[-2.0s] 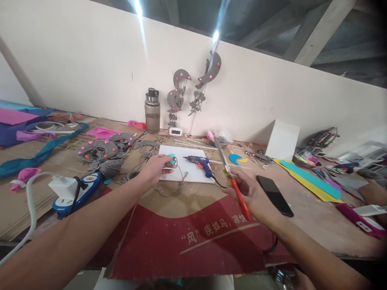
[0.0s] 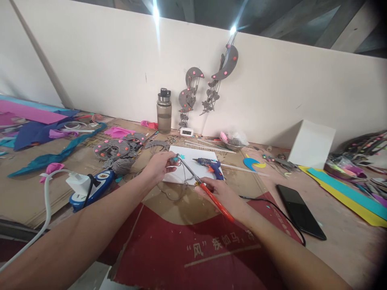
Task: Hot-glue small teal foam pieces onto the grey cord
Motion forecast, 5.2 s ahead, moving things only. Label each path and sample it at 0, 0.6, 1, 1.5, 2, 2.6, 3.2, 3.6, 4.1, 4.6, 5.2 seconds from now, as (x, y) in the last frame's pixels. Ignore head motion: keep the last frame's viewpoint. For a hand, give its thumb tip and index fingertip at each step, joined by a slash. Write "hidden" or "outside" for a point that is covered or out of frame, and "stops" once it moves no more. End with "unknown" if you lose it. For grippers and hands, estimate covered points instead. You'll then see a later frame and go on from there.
right hand: (196, 190)/(203, 195) (194, 191)/(202, 197) (195, 191)/(202, 198) (197, 192)/(200, 193) (198, 192)/(200, 183) (201, 191)/(203, 179) (208, 191)/(205, 178) (210, 191)/(205, 178) (208, 190)/(204, 179) (207, 192)/(203, 180) (204, 194)/(199, 185)

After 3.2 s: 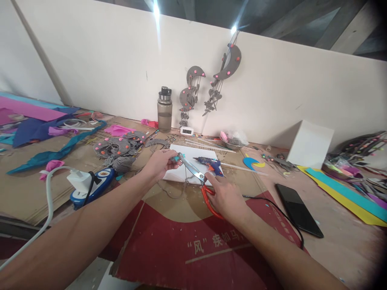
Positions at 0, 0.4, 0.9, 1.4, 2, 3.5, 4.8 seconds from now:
red-handled scissors: (203, 180) (202, 181) (203, 181) (203, 182) (203, 185) (207, 181) (239, 172)
right hand: (208, 190)/(205, 177) (210, 190)/(206, 177) (209, 188)/(205, 178) (207, 190)/(203, 178) (204, 192)/(200, 184) (209, 188)/(205, 177) (229, 168)/(232, 164)

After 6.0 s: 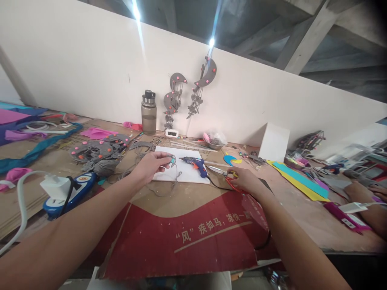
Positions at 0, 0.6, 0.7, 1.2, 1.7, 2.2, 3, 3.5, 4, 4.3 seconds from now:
grey cord: (175, 179) (175, 178) (176, 178) (179, 178) (181, 178) (180, 182) (183, 181) (179, 184) (176, 186) (176, 187)
left hand: (174, 160)/(172, 160) (172, 159)/(171, 160) (171, 159)/(171, 160) (178, 161)/(176, 161) (176, 161)/(174, 163) (175, 161)/(173, 162) (179, 162)/(175, 162) (180, 162)/(178, 164) stops
right hand: (232, 180)/(228, 174) (230, 171)/(224, 167) (222, 162)/(215, 158) (179, 163)/(177, 161) (184, 161)/(182, 164) (178, 167)/(181, 161) (179, 163)/(180, 164) (181, 167)/(180, 167) (182, 164)/(182, 168) (183, 164)/(184, 169)

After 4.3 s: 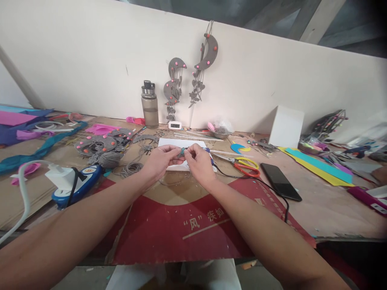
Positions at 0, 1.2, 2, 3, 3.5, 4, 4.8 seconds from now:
blue hot glue gun: (209, 154) (209, 154) (209, 154) (201, 150) (205, 135) (197, 137) (194, 140)
small teal and grey foam piece: (183, 151) (184, 153) (180, 150) (171, 142) stops
grey cord: (181, 176) (183, 174) (176, 173) (153, 175) stops
left hand: (184, 150)/(181, 152) (185, 153)/(182, 154) (181, 149)/(178, 151) (171, 141)/(168, 143) (166, 139)/(165, 142) stops
right hand: (187, 151)/(188, 157) (188, 154)/(190, 158) (182, 157)/(184, 164) (206, 157)/(209, 151) (202, 147)/(203, 143) (193, 151)/(194, 140) (194, 152)/(194, 138)

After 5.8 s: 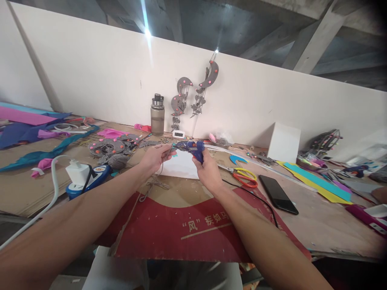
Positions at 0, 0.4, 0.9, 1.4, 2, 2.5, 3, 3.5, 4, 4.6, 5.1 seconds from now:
blue hot glue gun: (196, 148) (196, 148) (196, 148) (203, 154) (208, 166) stops
small teal and grey foam piece: (174, 148) (174, 148) (172, 146) (171, 143) (178, 144) (178, 142) (180, 143) (180, 144) (180, 144) (182, 148) (180, 151)
grey cord: (156, 178) (156, 178) (155, 177) (157, 175) (161, 172) (172, 173) (179, 176) stops
left hand: (172, 145)/(171, 146) (172, 146)/(171, 147) (171, 145)/(169, 146) (170, 143)/(168, 145) (175, 145)/(177, 144) (176, 143)/(176, 144) (178, 144)/(176, 146) (179, 145)/(178, 147) (180, 146)/(179, 148) (180, 151)/(181, 149) (180, 151)/(178, 154)
right hand: (195, 159)/(196, 147) (196, 159)/(196, 147) (196, 159)/(197, 146) (200, 162)/(201, 160) (176, 151)/(184, 147) (180, 147)/(180, 146) (182, 145)/(182, 146) (182, 145)/(183, 148) (183, 146)/(184, 148) (185, 147)/(183, 151) (181, 152)/(179, 155)

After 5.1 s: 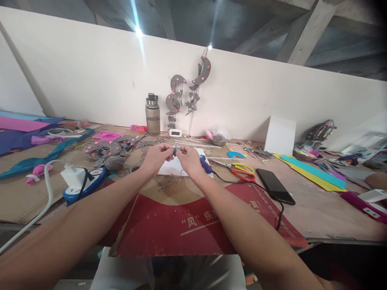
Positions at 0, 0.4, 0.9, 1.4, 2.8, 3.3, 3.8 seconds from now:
small teal and grey foam piece: (176, 150) (177, 149) (177, 148) (180, 149) (181, 148) (182, 146) (183, 145)
left hand: (176, 149)/(174, 152) (178, 151)/(176, 152) (177, 151)/(176, 152) (162, 149)/(158, 153) unknown
right hand: (177, 150)/(176, 154) (180, 149)/(179, 153) (180, 148)/(181, 153) (182, 149)/(186, 153) (183, 147)/(183, 152) (185, 145)/(184, 150) (185, 144)/(184, 149)

